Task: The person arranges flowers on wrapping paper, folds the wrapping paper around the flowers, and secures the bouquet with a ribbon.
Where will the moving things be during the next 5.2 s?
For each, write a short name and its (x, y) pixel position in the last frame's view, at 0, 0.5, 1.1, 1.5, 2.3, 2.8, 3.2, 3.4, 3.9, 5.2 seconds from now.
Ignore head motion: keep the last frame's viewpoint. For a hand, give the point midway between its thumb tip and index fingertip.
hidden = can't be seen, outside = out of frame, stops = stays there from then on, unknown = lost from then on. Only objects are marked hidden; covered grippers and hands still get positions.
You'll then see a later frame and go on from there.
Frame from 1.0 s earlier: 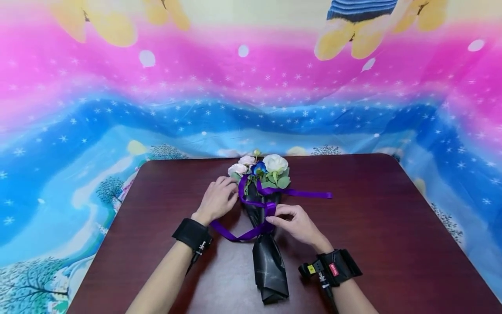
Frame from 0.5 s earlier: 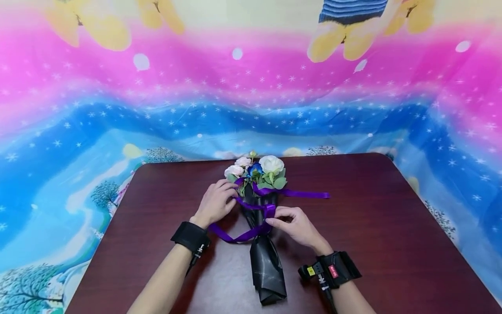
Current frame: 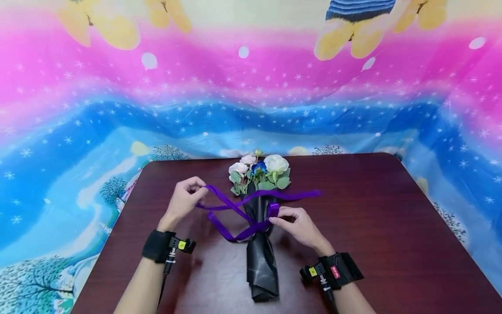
purple satin ribbon: (245, 215) (230, 218) (224, 220) (240, 227) (250, 227) (245, 229) (245, 227) (245, 227) (241, 225) (246, 229)
left hand: (208, 190) (180, 202) (182, 211) (230, 210) (247, 238) (241, 210) (254, 204) (256, 205) (250, 203) (240, 201)
right hand: (273, 223) (272, 221) (267, 221) (263, 220) (265, 215) (261, 215) (258, 216) (256, 216) (259, 224) (264, 218)

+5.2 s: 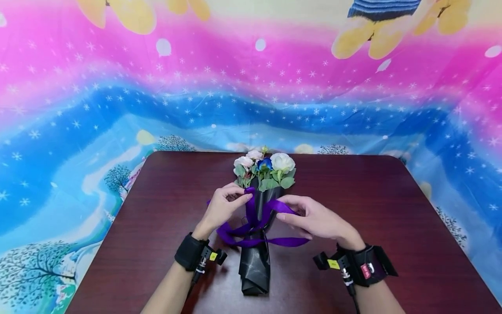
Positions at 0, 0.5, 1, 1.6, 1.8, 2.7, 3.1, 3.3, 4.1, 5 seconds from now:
left hand: (251, 197) (251, 197) (250, 198) (249, 202) (247, 202) (247, 207) (249, 208) (252, 209) (254, 214) (250, 217)
right hand: (277, 214) (316, 207) (322, 213) (279, 233) (273, 237) (254, 220) (260, 222) (266, 222) (274, 211) (275, 218)

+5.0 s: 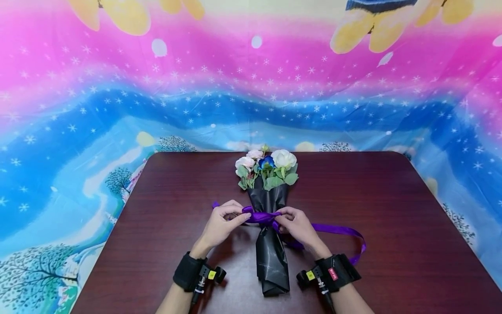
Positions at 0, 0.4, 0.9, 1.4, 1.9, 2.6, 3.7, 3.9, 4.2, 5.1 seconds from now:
purple satin ribbon: (264, 218) (264, 218) (265, 219) (268, 220) (271, 221) stops
left hand: (249, 218) (248, 219) (251, 226) (244, 222) (242, 219) (240, 220) (235, 216) (233, 215) (232, 214) (230, 218)
right hand: (275, 218) (276, 217) (278, 210) (282, 223) (288, 219) (294, 213) (304, 200) (305, 200) (307, 201) (311, 207)

